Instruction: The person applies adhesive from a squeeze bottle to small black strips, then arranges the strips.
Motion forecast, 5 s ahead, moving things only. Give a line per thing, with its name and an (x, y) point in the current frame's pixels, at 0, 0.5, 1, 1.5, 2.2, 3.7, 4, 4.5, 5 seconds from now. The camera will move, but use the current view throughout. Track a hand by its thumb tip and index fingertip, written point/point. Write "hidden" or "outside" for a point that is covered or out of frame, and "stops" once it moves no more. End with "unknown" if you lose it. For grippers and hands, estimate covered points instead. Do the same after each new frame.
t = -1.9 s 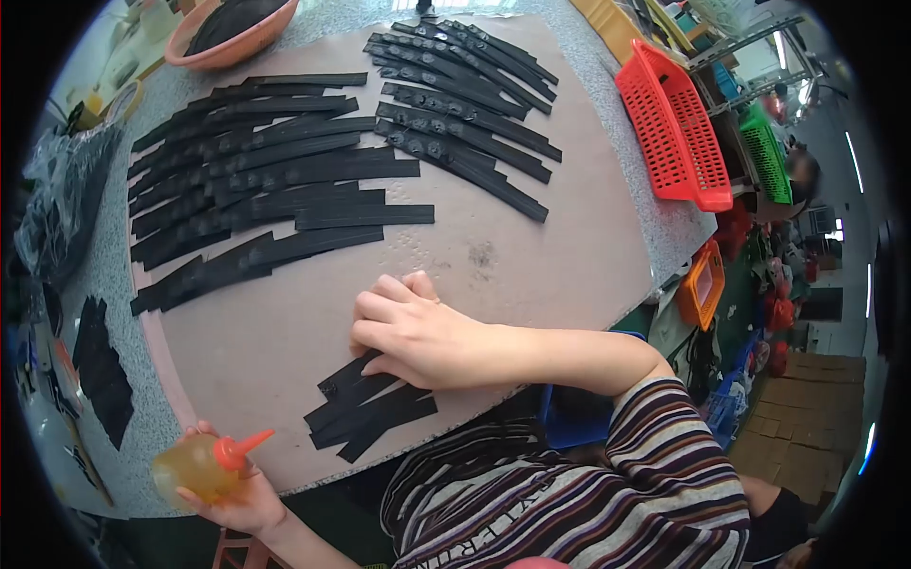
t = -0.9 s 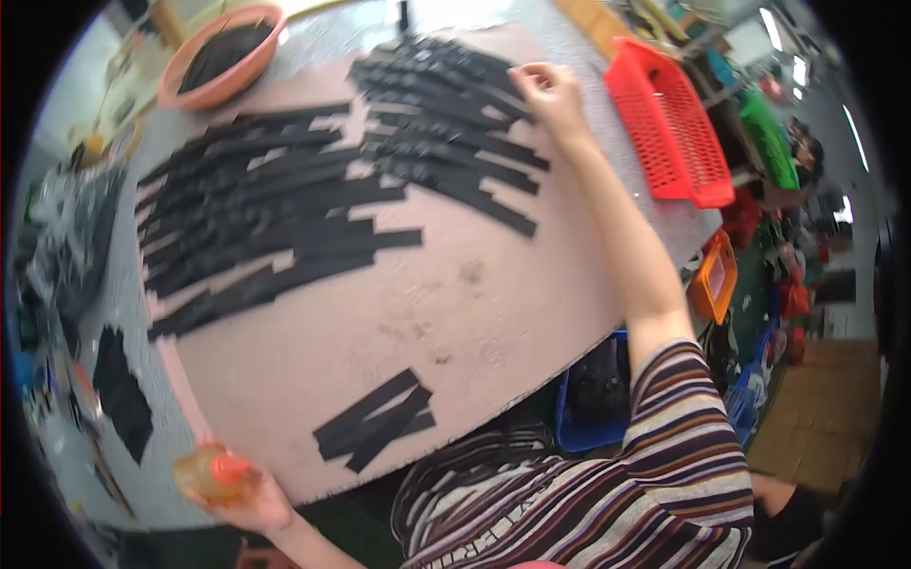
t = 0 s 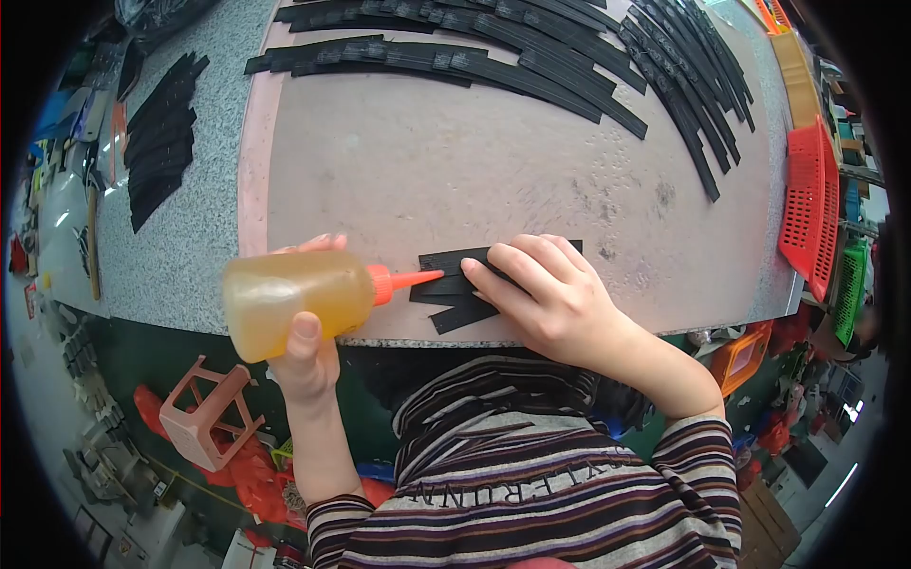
glue squeeze bottle with orange nozzle: (302, 302) (224, 311) (219, 303) (219, 291) (320, 357) (238, 309) (241, 318) (299, 310) (231, 319)
black strip: (491, 257) (505, 257) (723, 142) (707, 73) hidden hidden hidden hidden hidden
black strip: (477, 312) (477, 312) (477, 312) (477, 312) (500, 299) (701, 68) hidden hidden hidden
black strip: (453, 287) (453, 287) (453, 287) (453, 287) (453, 287) (453, 287) (453, 287) (485, 283) (497, 287)
left hand: (296, 318)/(281, 240) (186, 336)/(209, 258) (188, 321)/(217, 252) (183, 315)/(216, 241) (324, 389)/(299, 294) (201, 330)/(233, 255) (209, 353)/(224, 264) (303, 334)/(282, 250) (199, 344)/(215, 264)
right hand: (505, 297)/(485, 263) (511, 271)/(517, 250) (730, 151)/(719, 140) (721, 70)/(725, 67) (503, 339)/(487, 315) (715, 59)/(716, 62) (621, 176)/(622, 169) (518, 318)/(478, 285) (506, 298)/(514, 279)

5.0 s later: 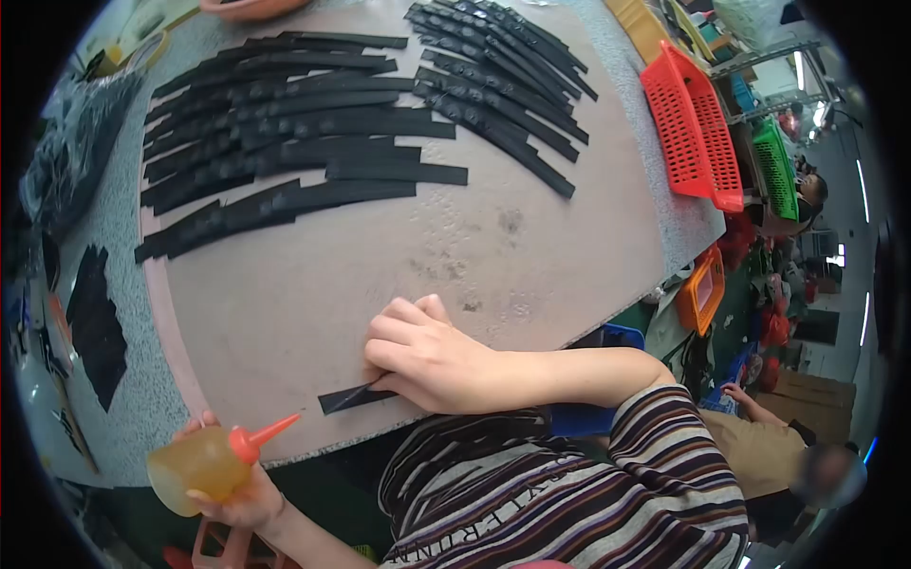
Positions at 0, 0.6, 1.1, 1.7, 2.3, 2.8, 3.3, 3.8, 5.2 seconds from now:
glue squeeze bottle with orange nozzle: (202, 468) (202, 465) (236, 459) (216, 473) (173, 422) hidden hidden hidden hidden
red plastic basket: (690, 128) (690, 128) (690, 128) (690, 128) (690, 128) (690, 128) (704, 189) (711, 194) (693, 187)
black strip: (379, 380) (530, 72) hidden hidden hidden hidden hidden hidden hidden
black strip: (363, 395) (363, 395) (370, 391) (365, 395) (541, 60) hidden hidden hidden hidden
bundle of black strips: hidden hidden hidden hidden hidden (749, 156) (749, 156) (722, 206) (714, 189)
left hand: (186, 493)/(175, 429) (190, 494)/(176, 425) (243, 479)/(208, 416) (204, 501)/(193, 437) (172, 411)/(178, 357) (419, 423)/(419, 372) (674, 202)/(701, 188) (689, 189)/(721, 188) (703, 193)/(707, 175)
right hand: (386, 388)/(383, 373) (549, 67)/(554, 66) (400, 407)/(367, 391) (393, 404)/(384, 383) (562, 70)/(565, 70) (705, 164)/(725, 152) (721, 284)/(730, 264) (722, 258)/(719, 270) (705, 233)/(702, 225)

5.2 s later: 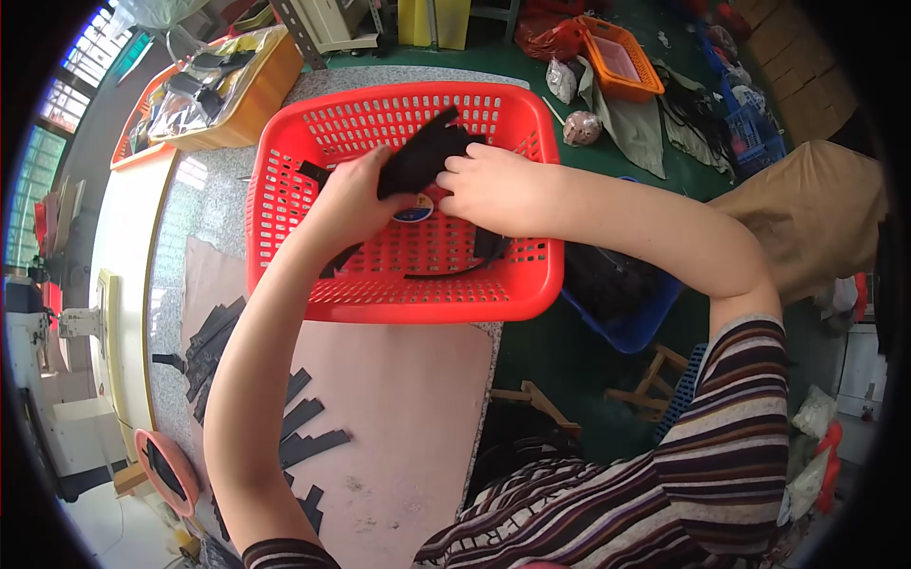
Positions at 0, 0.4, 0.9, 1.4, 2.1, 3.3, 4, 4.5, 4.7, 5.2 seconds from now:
bundle of black strips: (413, 164) (176, 297) (371, 510) (365, 535) stops
few black strips: (488, 245) (485, 232) (482, 210) (461, 213) (460, 220) (472, 249) (405, 439) (388, 489) (398, 507) (390, 554)
black strip: hidden (368, 187) (368, 187) (368, 187) (368, 187) (368, 187) (368, 187) (374, 210) (376, 189) (377, 493)
black strip: hidden (321, 228) (321, 228) (321, 228) (321, 228) (321, 228) (321, 228) (323, 185) (324, 170) hidden
left hand: (411, 198)/(393, 156) (161, 305)/(190, 252) (383, 539)/(355, 533) (382, 532)/(334, 521) (404, 517)/(378, 503) (390, 558)/(373, 550) (373, 438)/(380, 418) (375, 502)/(373, 486) (384, 518)/(381, 506) outside/(372, 557)
right hand: (479, 209)/(467, 203) (494, 201)/(472, 201) (505, 206)/(479, 189) (477, 196)/(468, 191) (485, 210)/(478, 203) (503, 259)/(486, 239) (358, 284)/(393, 283) (338, 203)/(345, 182) (345, 171)/(343, 162) (357, 494)/(350, 491)

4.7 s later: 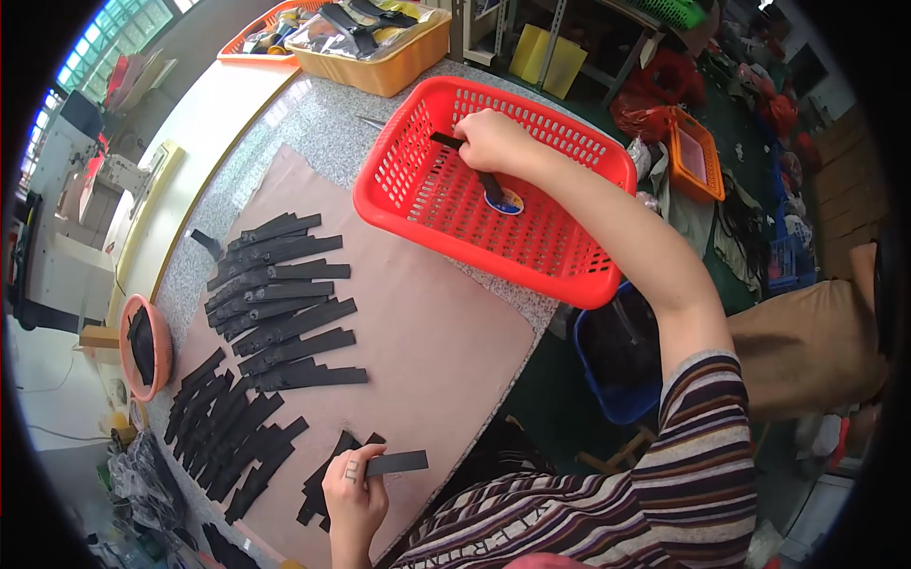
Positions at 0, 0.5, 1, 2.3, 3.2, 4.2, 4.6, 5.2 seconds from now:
glue squeeze bottle with orange nozzle: (292, 565) (292, 565) (292, 565) (292, 565) (292, 565) outside outside outside
few black strips: (387, 464) (356, 509) (351, 500) stops
black strip: (484, 178) (392, 431) (356, 519) (362, 510) (368, 519) (385, 518) stops
black strip: (450, 142) hidden hidden (363, 508) (357, 529) stops
left hand: (374, 467)/(378, 453) (349, 529)/(336, 508) (361, 544)/(348, 538) (360, 536)/(345, 538) outside/(277, 555) outside outside outside
right hand: (467, 151)/(466, 144) (379, 421)/(368, 419) (351, 510)/(345, 504) (364, 523)/(373, 529) (372, 530)/(357, 539) (397, 542)/(378, 540) stops

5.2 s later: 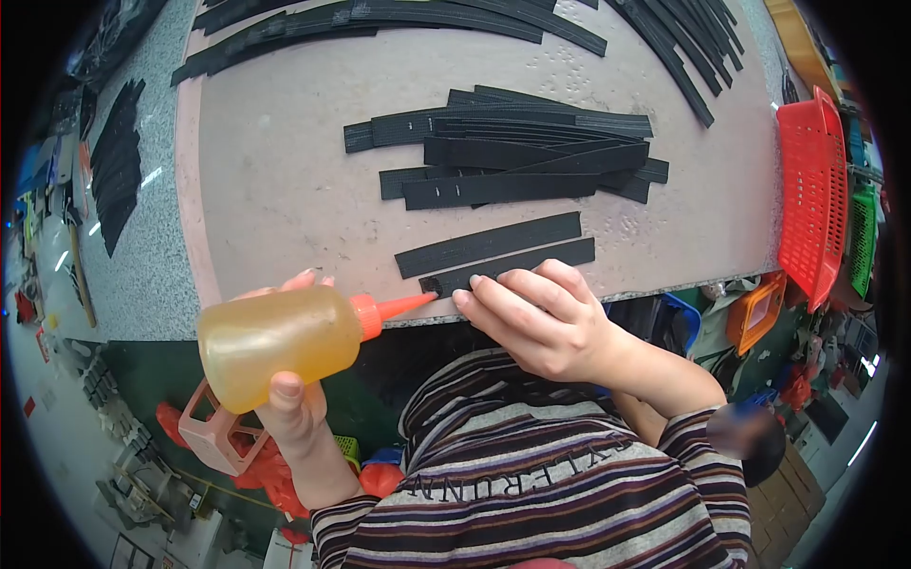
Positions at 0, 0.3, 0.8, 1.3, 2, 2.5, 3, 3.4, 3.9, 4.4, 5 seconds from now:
glue squeeze bottle with orange nozzle: (283, 344) (191, 320) (205, 270) (202, 264) (202, 260) (212, 357) (254, 371) (263, 348) (202, 323) (217, 299) (275, 314)
black strip: (507, 266) (505, 277) (506, 280) (523, 276) (694, 32) hidden hidden hidden hidden hidden hidden
black strip: (488, 243) (488, 243) (488, 243) (488, 243) (488, 243) (488, 243) (478, 283) (496, 268) (686, 71) hidden hidden
black strip: hidden hidden hidden hidden hidden hidden hidden hidden hidden (511, 186) (515, 251)
left hand: (279, 380)/(251, 283) (157, 359)/(184, 266) (161, 310)/(207, 218) (158, 303)/(208, 210) (165, 307)/(208, 202) (199, 427)/(184, 282) (270, 403)/(234, 294) (258, 378)/(228, 277) (171, 355)/(195, 264) (173, 340)/(201, 240) (275, 355)/(245, 246)
right hand: (498, 316)/(470, 298) (532, 295)/(534, 265) (532, 291)/(535, 261) (555, 293)/(565, 263) (733, 70)/(730, 69) (615, 271)/(609, 254) (494, 323)/(472, 295) (506, 315)/(478, 285) (721, 99)/(715, 91) (562, 226)/(570, 203) (515, 303)/(492, 275)

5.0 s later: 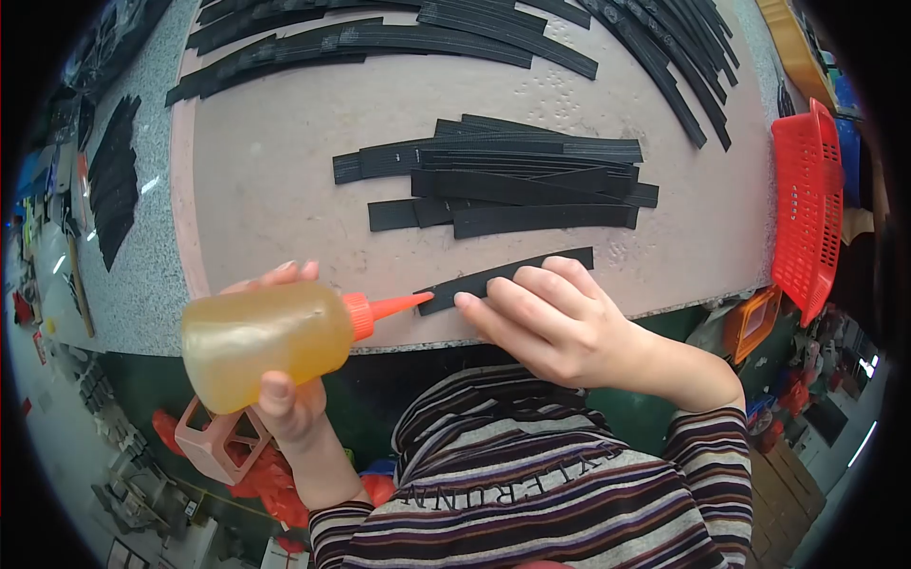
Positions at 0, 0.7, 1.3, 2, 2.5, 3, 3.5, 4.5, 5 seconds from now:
glue squeeze bottle with orange nozzle: (270, 341) (228, 363) (230, 340) (247, 322) (311, 320) (317, 309) (211, 318) (227, 320) (300, 321)
black strip: (501, 277) (494, 285) (689, 85) hidden hidden hidden hidden hidden hidden
black strip: (544, 218) (544, 218) (544, 218) (518, 269) (538, 280) (535, 278) (626, 154) hidden hidden
left hand: (271, 380)/(241, 272) (196, 410)/(209, 301) (194, 382)/(213, 276) (200, 375)/(229, 252) (317, 358)/(279, 240) (327, 342)/(289, 230) (177, 354)/(200, 248) (183, 367)/(208, 252) (313, 360)/(269, 244)
right hand: (502, 327)/(478, 301) (519, 300)/(516, 272) (672, 92)/(684, 78) (540, 302)/(541, 275) (525, 319)/(519, 290) (528, 317)/(524, 287) (666, 181)/(672, 167) (523, 285)/(521, 265) (507, 310)/(491, 286)

